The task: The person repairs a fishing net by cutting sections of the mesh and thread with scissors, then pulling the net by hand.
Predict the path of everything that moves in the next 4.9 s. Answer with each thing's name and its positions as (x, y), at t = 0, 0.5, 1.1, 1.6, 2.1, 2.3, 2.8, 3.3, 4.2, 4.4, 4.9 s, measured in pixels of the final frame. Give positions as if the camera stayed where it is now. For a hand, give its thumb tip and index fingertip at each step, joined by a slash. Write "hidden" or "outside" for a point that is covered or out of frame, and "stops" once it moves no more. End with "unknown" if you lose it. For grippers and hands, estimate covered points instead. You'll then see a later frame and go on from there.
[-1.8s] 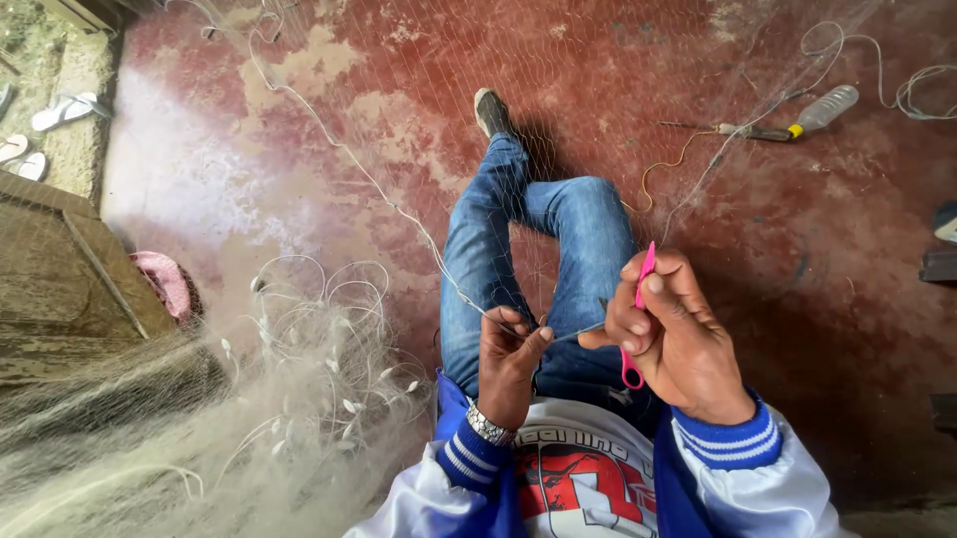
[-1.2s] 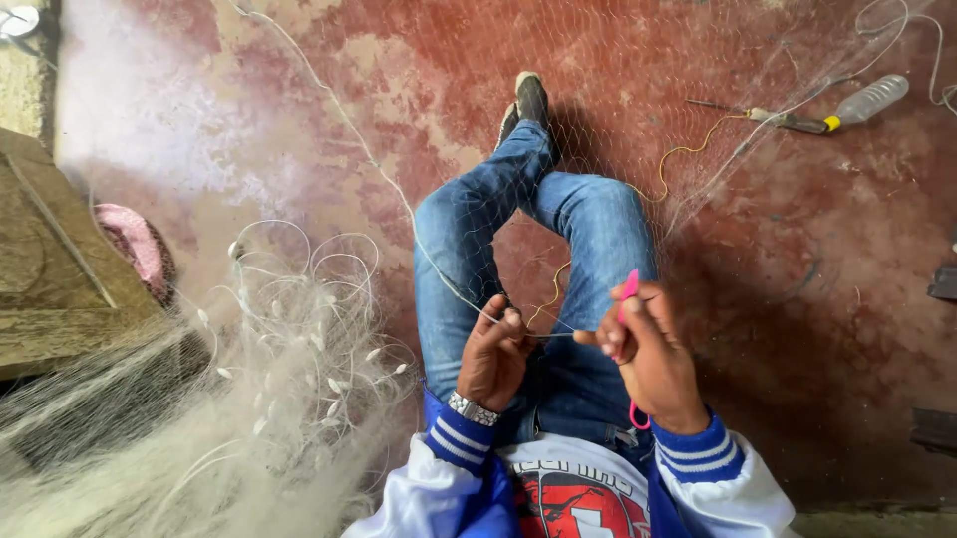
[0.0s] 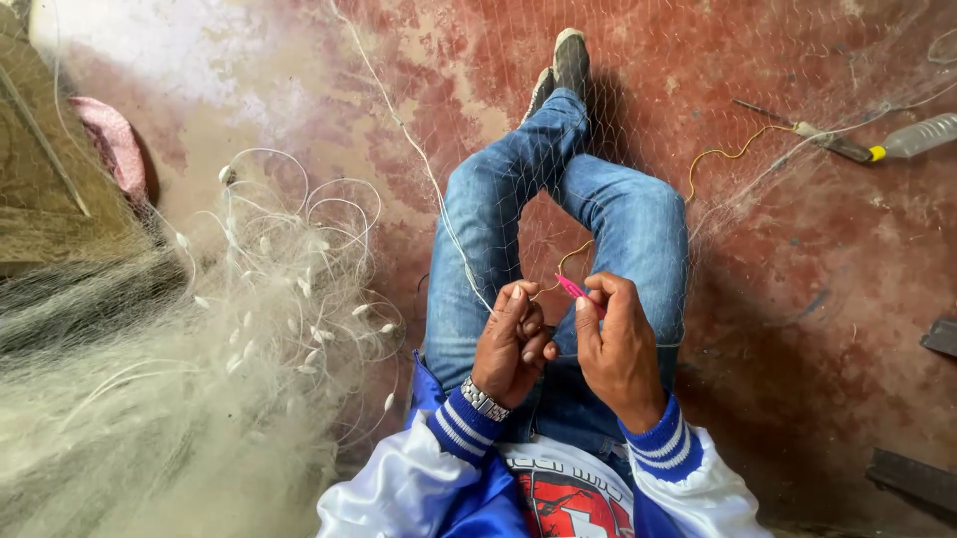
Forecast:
pink netting needle: (577, 293) (559, 277) (533, 337) (515, 410) (540, 440) (541, 430) (591, 338) (598, 376) (648, 436) (614, 438) (609, 456)
white nylon fishing net: (550, 239) (548, 236) (551, 243) (556, 249) (559, 254) (561, 255) (564, 256) (562, 259) stops
left hand: (520, 289)/(533, 287) (521, 294)/(534, 292) (530, 299)/(543, 302) (532, 300)/(541, 303) (536, 301)/(549, 307) (542, 306)/(558, 313) (542, 306)/(556, 316) (550, 314)/(562, 324) (574, 336)/(555, 337) (585, 352)/(556, 339) (578, 345)/(550, 339)
right hand: (582, 297)/(590, 277) (574, 283)/(565, 276) (533, 342)/(523, 320) (514, 408)/(496, 412) (543, 443)/(527, 434) (545, 430)/(523, 422) (597, 346)/(590, 327) (600, 371)/(584, 360) (651, 437)/(628, 418) (618, 441)/(598, 425) (613, 460)/(590, 445)

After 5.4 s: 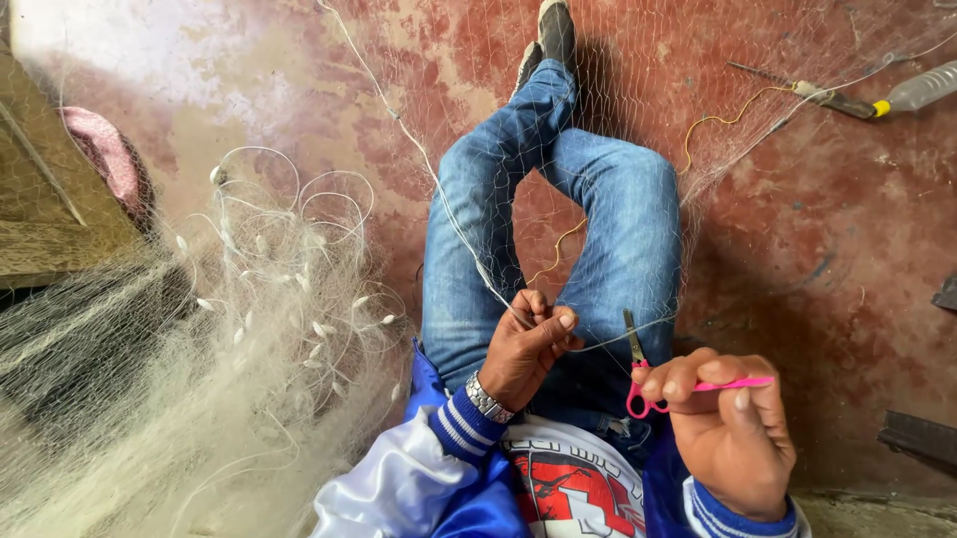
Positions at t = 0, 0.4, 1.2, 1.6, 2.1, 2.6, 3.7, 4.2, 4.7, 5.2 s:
pink netting needle: (721, 386) (730, 368) (738, 341) (711, 318) (603, 352) (598, 295) (571, 307) (646, 350) (692, 377) (626, 337)
left hand: (570, 322)/(539, 315) (581, 339)/(551, 311) (577, 326)/(560, 307) (543, 302)/(549, 275) (573, 340)/(553, 302) (545, 299)/(548, 301) (550, 302)/(553, 304) (566, 307)/(575, 313) (568, 308)/(569, 317) (530, 284)/(535, 285)
right hand: (734, 398)/(708, 382) (761, 371)/(738, 356) (770, 329)/(754, 323) (739, 310)/(717, 298) (620, 355)/(590, 352) (603, 303)/(591, 284) (568, 320)/(568, 292) (645, 352)/(619, 344) (696, 388)/(668, 367) (629, 344)/(616, 324)

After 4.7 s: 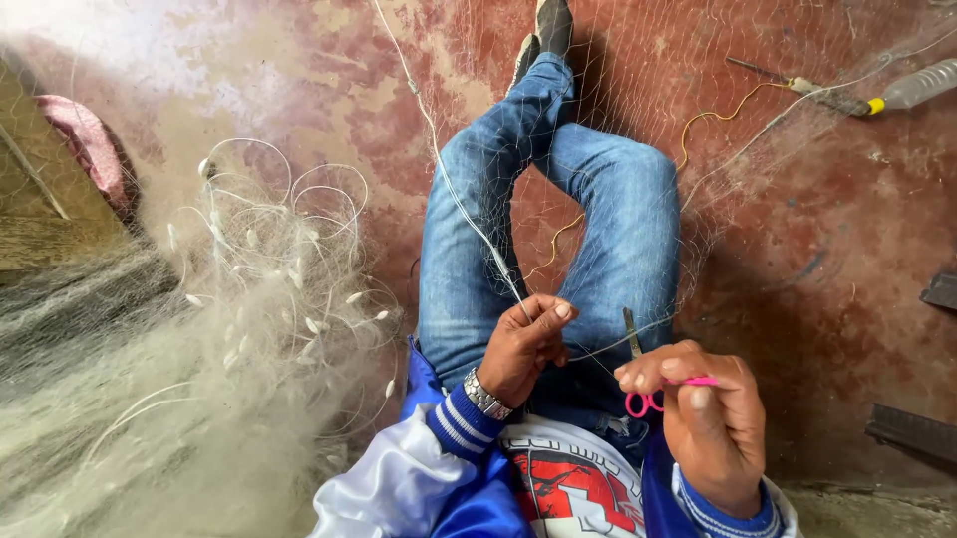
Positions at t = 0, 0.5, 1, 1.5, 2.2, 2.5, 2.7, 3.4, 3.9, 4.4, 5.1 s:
pink netting needle: (697, 383) (628, 340) (578, 333) (573, 344) (509, 370) (619, 309) (615, 312) (592, 322) (596, 323) (544, 390) (686, 346)
white nylon fishing net: (553, 235) (554, 232) (551, 234) (553, 235) (564, 233) (567, 233) (564, 235) (562, 232) (563, 233) (581, 234) (586, 239)
left hand: (568, 309)/(569, 317) (529, 284)/(534, 285) (523, 286)/(528, 285) (531, 296)/(540, 297) (561, 309)/(557, 304) (557, 308)/(560, 311) (561, 311)/(562, 316) (556, 306)/(555, 310) (555, 305)/(552, 307) (561, 323)/(554, 306) (573, 343)/(559, 310)
right hand: (701, 394)/(672, 373) (631, 347)/(618, 327) (583, 338)/(585, 315) (578, 347)/(569, 333) (534, 376)/(518, 363) (620, 315)/(599, 301) (608, 315)/(601, 309) (591, 323)/(591, 295) (592, 324)/(595, 294) (526, 405)/(512, 393) (693, 353)/(675, 332)

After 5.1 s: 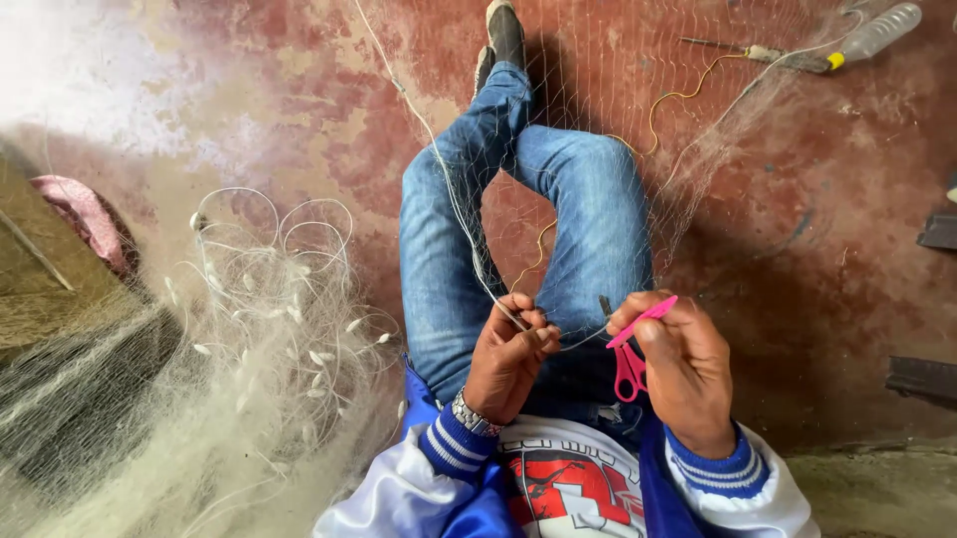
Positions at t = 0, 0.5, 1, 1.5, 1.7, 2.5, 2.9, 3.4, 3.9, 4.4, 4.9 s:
pink netting needle: (641, 321) (639, 298) (647, 290) (606, 342) (535, 392) (575, 328) (568, 319) (568, 323) (566, 325) (546, 324) (514, 431)
left hand: (546, 335)/(529, 305) (556, 334)/(522, 295) (556, 328)/(520, 295) (547, 326)/(516, 299) (553, 333)/(513, 297) (538, 314)/(531, 309) (538, 312)/(532, 304) (535, 309)/(529, 302) (533, 309)/(526, 303) (548, 317)/(540, 311) (543, 325)/(529, 306)
right hand: (647, 327)/(631, 309) (639, 302)/(627, 273) (656, 290)/(640, 271) (607, 350)/(593, 337) (537, 394)/(525, 375) (576, 340)/(573, 337) (574, 323)/(567, 320) (573, 327)/(566, 324) (572, 329)/(565, 323) (553, 334)/(545, 307) (520, 420)/(503, 416)

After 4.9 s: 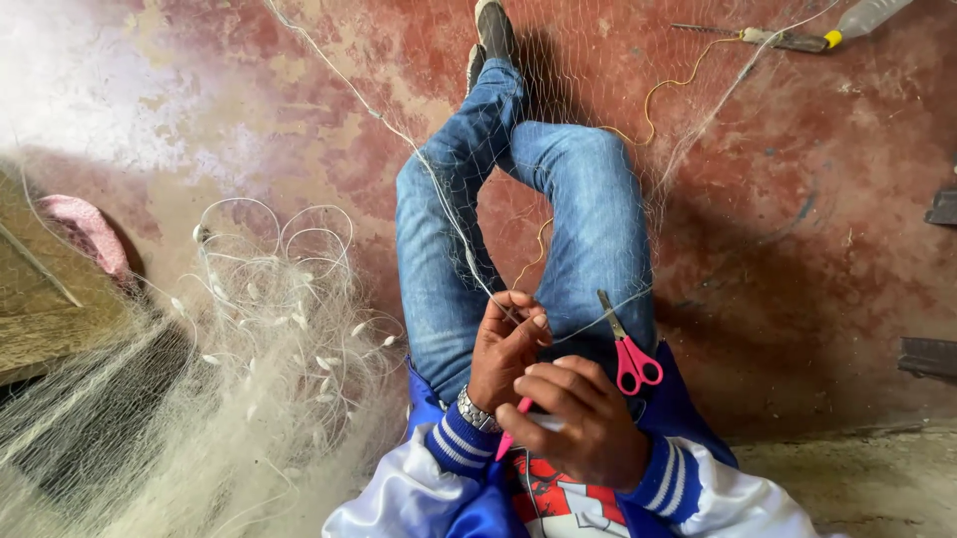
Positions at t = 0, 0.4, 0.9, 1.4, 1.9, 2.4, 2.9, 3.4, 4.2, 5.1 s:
pink netting needle: (513, 427) (645, 320) (643, 291) (619, 278) (545, 310) (504, 336) (515, 317) (521, 313) stops
pink-handled scissors: (627, 350) (627, 350) (627, 350) (627, 350) (627, 350) (626, 334) (614, 345) (569, 325) stops
left hand: (541, 320)/(526, 302) (550, 323)/(528, 297) (573, 341)/(538, 295) (571, 331)/(545, 303) (537, 310)/(542, 300) (497, 304)/(507, 304) (498, 294)/(497, 296) (503, 295)/(512, 294) stops
right hand: (519, 416)/(501, 413) (662, 332)/(642, 308) (669, 286)/(648, 270) (641, 263)/(624, 256) (545, 326)/(544, 302) (601, 339)/(619, 321) (620, 359)/(617, 340) (579, 330)/(573, 322) (568, 329)/(565, 323) (569, 327)/(565, 318)

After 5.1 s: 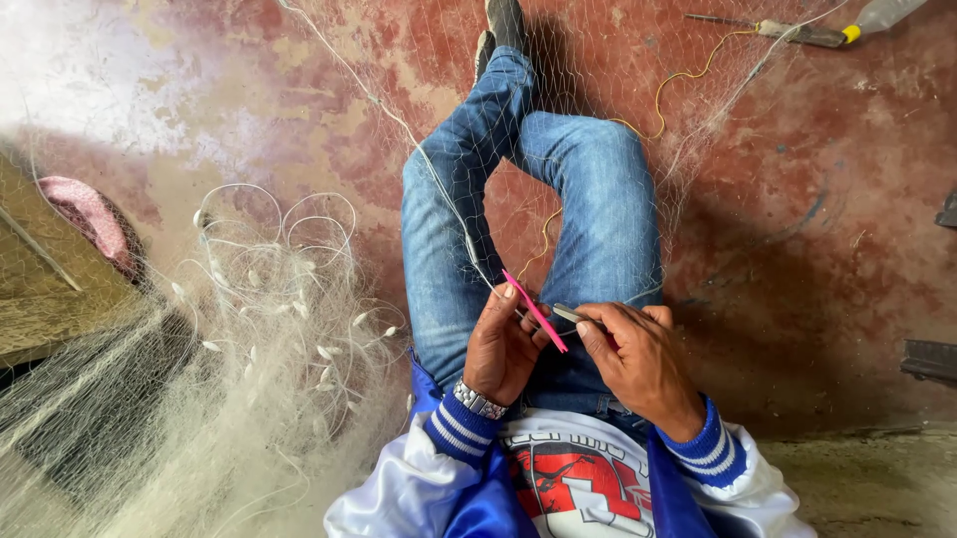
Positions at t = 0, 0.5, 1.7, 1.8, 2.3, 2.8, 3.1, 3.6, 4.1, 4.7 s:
pink netting needle: (534, 311) (534, 310) (526, 322) (526, 324) (525, 324) (531, 319) (531, 319) (532, 321) (509, 288) (532, 300)
pink-handled scissors: (583, 320) (589, 320) (604, 316) (605, 315) (599, 319) (582, 318) (579, 323) (563, 310) (646, 354) (606, 337)
left hand: (513, 293)/(521, 292) (513, 290)/(521, 289) (513, 292)/(523, 293) (514, 294)/(523, 295) (514, 293)/(523, 298) (524, 297)/(526, 298) (526, 296)/(528, 297) (527, 296)/(529, 298) (491, 269)/(492, 272) (517, 282)/(523, 282)
right hand: (578, 325)/(574, 315) (578, 323)/(576, 313) (584, 316)/(583, 310) (587, 315)/(585, 307) (585, 318)/(581, 311) (571, 320)/(571, 311) (557, 318)/(562, 310) (558, 316)/(557, 308) (637, 362)/(635, 341) (605, 351)/(608, 330)

